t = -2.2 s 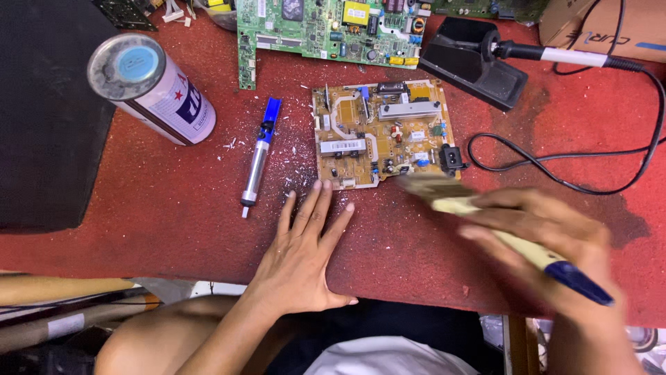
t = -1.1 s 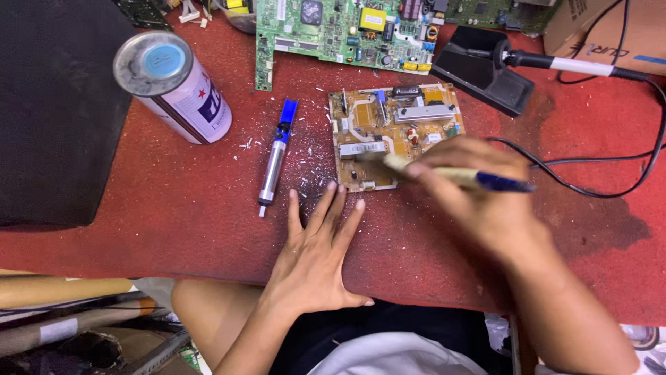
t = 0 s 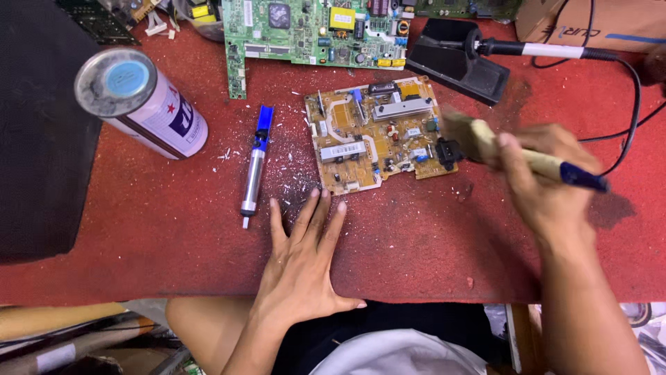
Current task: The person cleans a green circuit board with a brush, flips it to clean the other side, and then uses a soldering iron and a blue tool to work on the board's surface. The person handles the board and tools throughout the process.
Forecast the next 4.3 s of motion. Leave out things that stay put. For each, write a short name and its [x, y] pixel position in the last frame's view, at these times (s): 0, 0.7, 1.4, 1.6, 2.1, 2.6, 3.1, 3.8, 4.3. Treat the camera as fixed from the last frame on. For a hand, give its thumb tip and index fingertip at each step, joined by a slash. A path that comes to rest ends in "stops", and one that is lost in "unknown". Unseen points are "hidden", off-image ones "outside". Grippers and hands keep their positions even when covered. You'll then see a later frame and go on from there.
circuit board with brown top and green underside: [379, 133] [379, 133] [379, 133] [379, 133] [379, 133] [386, 131] [350, 126] [382, 138] [383, 139]
paintbrush with cream and blue handle: [517, 155] [516, 135] [489, 110] [479, 124] [526, 116] [546, 120] [582, 119] [470, 152] [461, 158]
left hand: [364, 312]/[342, 203] [364, 311]/[345, 203] [364, 312]/[345, 203] [365, 313]/[345, 202] [345, 237]/[334, 197] [334, 188]/[342, 179] [266, 83]/[272, 95] [382, 209]/[310, 103] [376, 217]/[307, 126]
right hand: [505, 132]/[508, 145] [498, 113]/[504, 127] [458, 120]/[463, 114] [461, 129]/[466, 124] [498, 114]/[503, 112] [539, 98]/[537, 110] [589, 93]/[578, 105] [471, 144]/[464, 135] [459, 148]/[456, 137]

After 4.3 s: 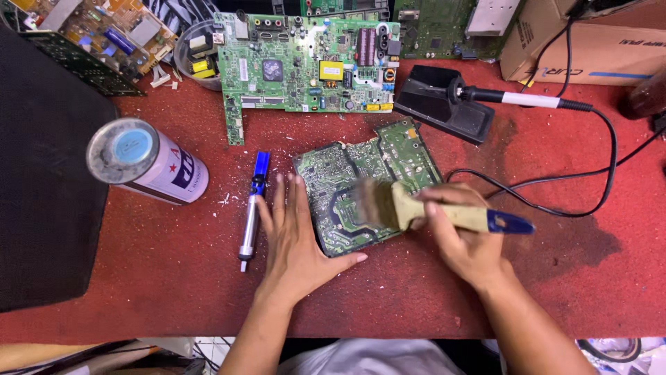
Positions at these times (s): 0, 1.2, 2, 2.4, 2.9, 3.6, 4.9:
paintbrush with cream and blue handle: [439, 213] [508, 208] [459, 153] [389, 159] [382, 186] [368, 192] [458, 201]
left hand: [365, 259]/[297, 180] [360, 253]/[303, 184] [360, 255]/[298, 183] [361, 260]/[294, 182] [358, 259]/[282, 181] [357, 256]/[280, 179] [359, 254]/[295, 179]
right hand: [437, 202]/[434, 191] [504, 199]/[502, 194] [454, 140]/[450, 138] [380, 145]/[378, 146] [370, 172]/[368, 179] [363, 181]/[357, 184] [445, 183]/[444, 187]

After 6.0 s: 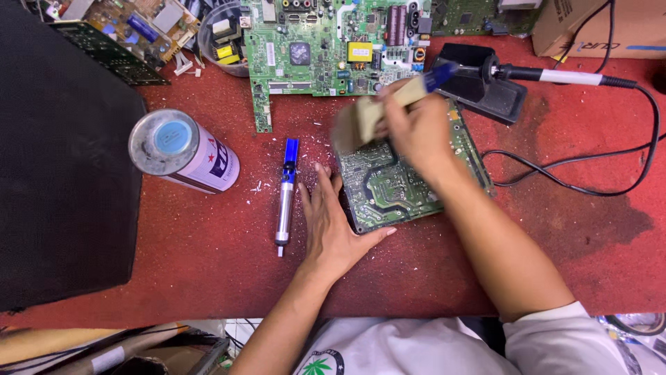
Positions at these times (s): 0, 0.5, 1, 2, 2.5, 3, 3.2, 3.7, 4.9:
paintbrush with cream and blue handle: [391, 104] [528, 84] [538, 94] [580, 126] [545, 120] [564, 142] [510, 153] outside [539, 129]
left hand: [394, 233]/[319, 166] [395, 229]/[353, 171] stops
right hand: [382, 98]/[379, 98] [519, 70]/[513, 89] [533, 78]/[523, 94] [574, 105]/[561, 117] [548, 104]/[543, 111] [558, 122]/[551, 147] [514, 134]/[502, 143] outside [555, 95]/[549, 94]

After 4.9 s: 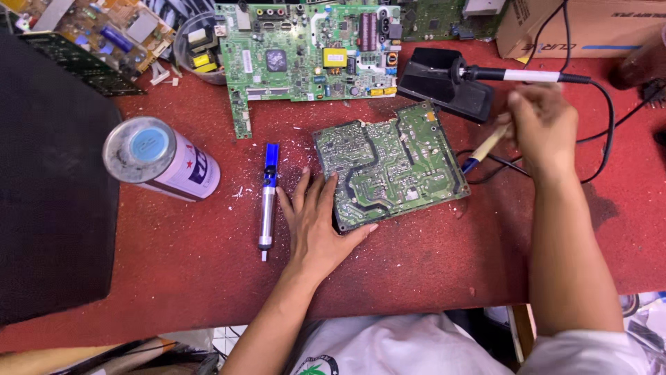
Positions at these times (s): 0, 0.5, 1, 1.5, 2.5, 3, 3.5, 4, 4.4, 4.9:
black and white soldering iron: [511, 75] [511, 141] [444, 154] [466, 137] [479, 115] [494, 113] [465, 119] [468, 118] [450, 128] [452, 129]
left hand: [375, 227]/[335, 177] [375, 228]/[329, 175] [374, 228]/[299, 165] [375, 230]/[303, 165] [374, 229]/[306, 164] [373, 226]/[308, 168] [374, 226]/[312, 168] [374, 226]/[315, 168] [376, 228]/[316, 168] [285, 193]/[255, 180]
right hand: [517, 95]/[512, 94] [496, 121]/[490, 128] [437, 143]/[436, 143] [451, 130]/[447, 130] [470, 105]/[460, 110] [481, 104]/[469, 115] [460, 108]/[453, 113] [461, 108]/[456, 112] [444, 118]/[435, 123] [445, 122]/[436, 126]

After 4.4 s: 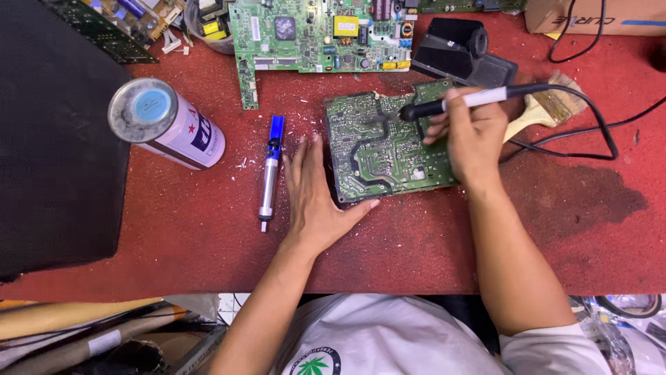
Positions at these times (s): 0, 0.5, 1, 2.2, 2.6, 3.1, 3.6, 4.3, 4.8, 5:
black and white soldering iron: [462, 101] [464, 102] [475, 99] [477, 102] [493, 100] [491, 104] [472, 109] [551, 84] [532, 86] [569, 85]
blue and silver desoldering pump: [271, 171] [271, 162] [221, 104] [275, 87] [268, 88] [277, 93] [274, 90] [270, 85] stops
left hand: [376, 204]/[317, 138] [287, 166]/[258, 151] [223, 89]/[223, 86] [253, 77]/[270, 62] [244, 80]/[263, 64] [258, 74]/[279, 68] [254, 74]/[275, 65] stops
right hand: [457, 91]/[446, 96] [457, 94]/[448, 99] [462, 92]/[456, 96] [463, 98]/[457, 100] [479, 90]/[475, 95] [480, 92]/[475, 96] [465, 101]/[458, 104] [545, 69]/[533, 78] [535, 71]/[523, 81] [564, 71]/[547, 79]

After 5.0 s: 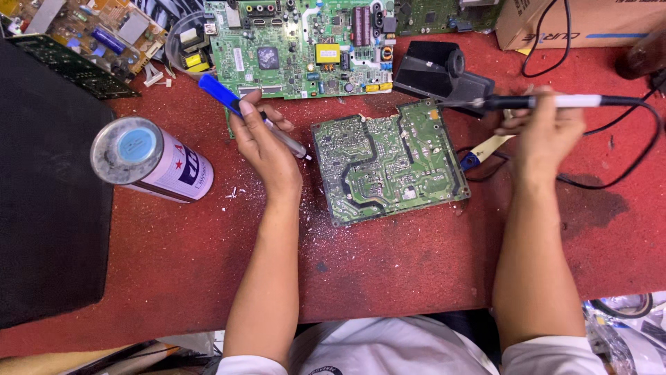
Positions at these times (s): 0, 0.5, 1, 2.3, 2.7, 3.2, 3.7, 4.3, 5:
black and white soldering iron: [545, 101] [547, 103] [539, 100] [532, 100] [533, 101] [532, 100] [541, 99] [540, 98] [530, 98]
blue and silver desoldering pump: [257, 118] [259, 118] [259, 118] [259, 120] [264, 128] [306, 123] stops
left hand: [245, 109]/[259, 97] [247, 109]/[261, 97] [248, 109]/[261, 96] [243, 112]/[258, 97] [256, 128]/[261, 104] [311, 118]/[308, 101] stops
right hand: [539, 89]/[524, 96] [549, 88]/[533, 101] [540, 88]/[526, 98] [533, 88]/[518, 101] [534, 87]/[517, 101] [534, 86]/[515, 100] [540, 87]/[520, 94] [541, 85]/[522, 94] [532, 85]/[511, 100]

